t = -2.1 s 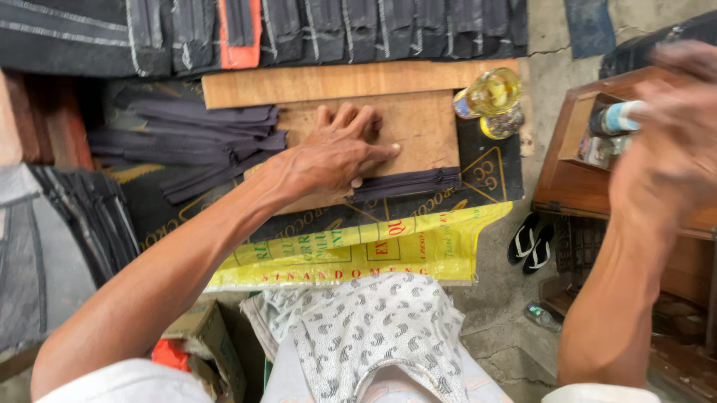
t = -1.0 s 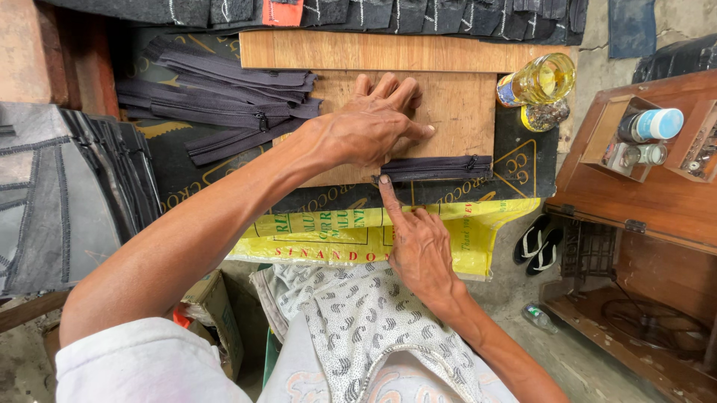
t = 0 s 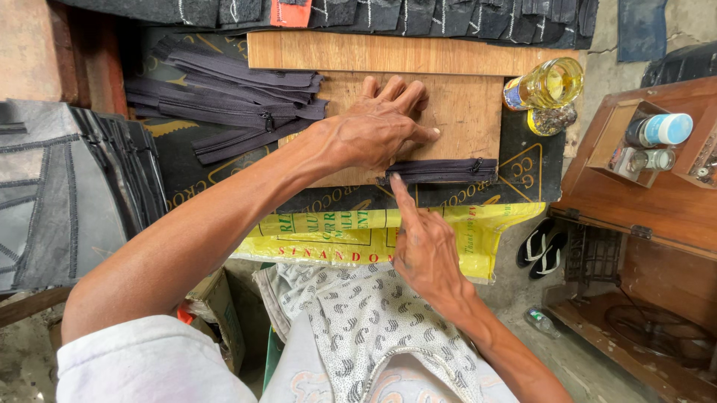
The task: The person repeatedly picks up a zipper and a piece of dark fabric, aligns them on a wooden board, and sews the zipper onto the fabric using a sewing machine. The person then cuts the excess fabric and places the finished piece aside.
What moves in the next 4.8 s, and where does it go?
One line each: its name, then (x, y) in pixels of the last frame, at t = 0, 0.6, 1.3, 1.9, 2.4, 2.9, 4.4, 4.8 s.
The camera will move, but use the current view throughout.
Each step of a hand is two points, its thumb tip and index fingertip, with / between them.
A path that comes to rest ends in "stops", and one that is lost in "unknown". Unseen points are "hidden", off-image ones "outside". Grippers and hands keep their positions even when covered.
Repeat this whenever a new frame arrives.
left hand: (402, 151)/(436, 139) (397, 148)/(437, 138) (392, 148)/(436, 138) (386, 174)/(389, 167) (397, 169)/(397, 155) (381, 121)/(425, 72) (382, 176)/(394, 168) (377, 180)/(426, 166)
right hand: (410, 236)/(398, 176) (419, 245)/(409, 193) (428, 242)/(419, 182) (502, 196)/(516, 140) (467, 176)/(481, 122) (451, 156)/(510, 81) (462, 167)/(514, 131) (487, 173)/(538, 137)

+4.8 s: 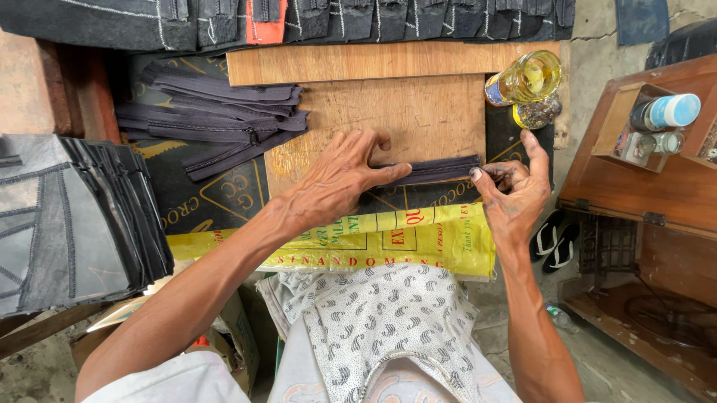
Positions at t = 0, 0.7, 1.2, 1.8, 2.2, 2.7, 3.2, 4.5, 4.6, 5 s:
left hand: (361, 186)/(408, 169) (361, 191)/(410, 184) (362, 192)/(408, 184) (364, 191)/(406, 183) (363, 192)/(408, 183) (369, 192)/(414, 182) (362, 194)/(411, 188) (367, 190)/(412, 182) (369, 188)/(415, 178) (361, 187)/(416, 142)
right hand: (474, 171)/(523, 132) (476, 174)/(521, 133) (474, 174)/(515, 134) (468, 180)/(519, 150) (424, 185)/(503, 154) (494, 196)/(518, 159) (553, 126)/(524, 91) (476, 226)/(489, 176) (463, 237)/(480, 179) (452, 238)/(473, 176)

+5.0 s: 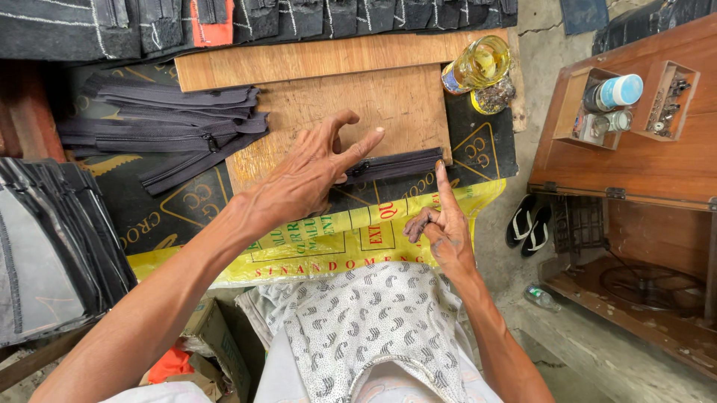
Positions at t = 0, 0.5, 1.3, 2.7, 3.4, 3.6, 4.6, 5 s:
left hand: (333, 185)/(383, 135) (336, 179)/(374, 123) (332, 163)/(363, 100) (335, 167)/(362, 102) (329, 165)/(360, 102) (331, 165)/(362, 104) (336, 167)/(362, 105) (336, 169)/(361, 106)
right hand: (428, 228)/(443, 165) (411, 242)/(406, 172) (381, 243)/(360, 181) (370, 240)/(345, 183) (384, 239)/(371, 181) (390, 238)/(372, 181) (373, 239)/(352, 184) (369, 245)/(346, 179)

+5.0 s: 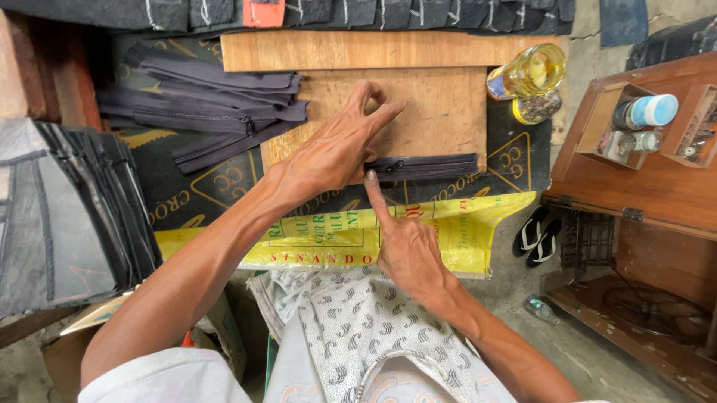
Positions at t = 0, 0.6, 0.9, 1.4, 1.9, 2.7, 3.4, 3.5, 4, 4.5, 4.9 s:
right hand: (389, 242)/(374, 174) (563, 135)/(544, 110) (581, 102)/(555, 90) (489, 187)/(477, 163) (492, 194)/(480, 167) (570, 102)/(541, 94) (482, 212)/(480, 170) (452, 223)/(473, 169) (421, 238)/(437, 174) (406, 248)/(406, 176) (393, 246)/(378, 179)

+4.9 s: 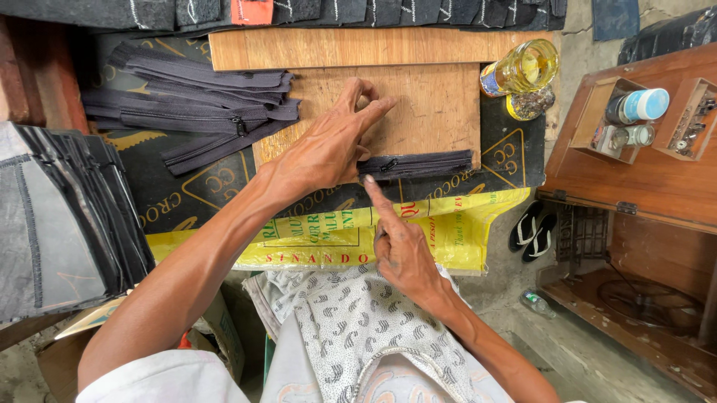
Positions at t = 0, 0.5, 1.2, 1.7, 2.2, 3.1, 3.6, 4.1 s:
dark zipper: (414, 166) (415, 162) (411, 172) (411, 180) (419, 171) (416, 158) (414, 156) (411, 148)
left hand: (357, 159)/(393, 97) (358, 161)/(392, 98) (355, 158)/(387, 103) (351, 175)/(382, 108) (375, 159)/(380, 107) (396, 159)/(395, 96) (396, 160)/(396, 97) (379, 156)/(367, 73)
right hand: (390, 245)/(374, 177) (380, 244)/(368, 172) (388, 180)/(385, 138) (392, 190)/(395, 132) (418, 177)/(469, 105) (424, 172)/(433, 95) (423, 154)/(441, 68) (412, 156)/(417, 49)

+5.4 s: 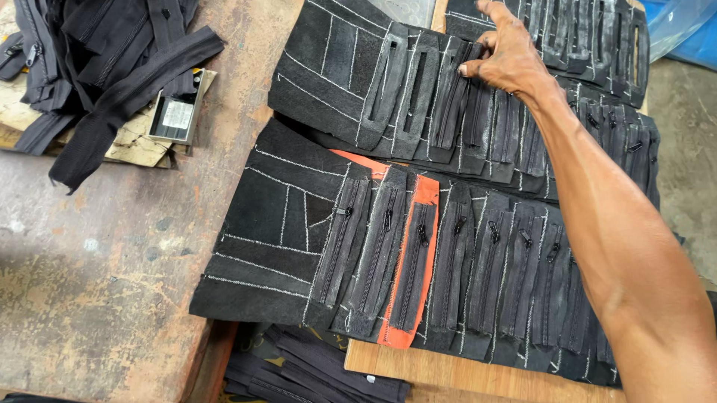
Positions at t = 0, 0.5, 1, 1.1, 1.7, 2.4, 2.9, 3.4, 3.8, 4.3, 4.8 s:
right hand: (461, 74)/outside (487, 38)/(488, 30) unknown

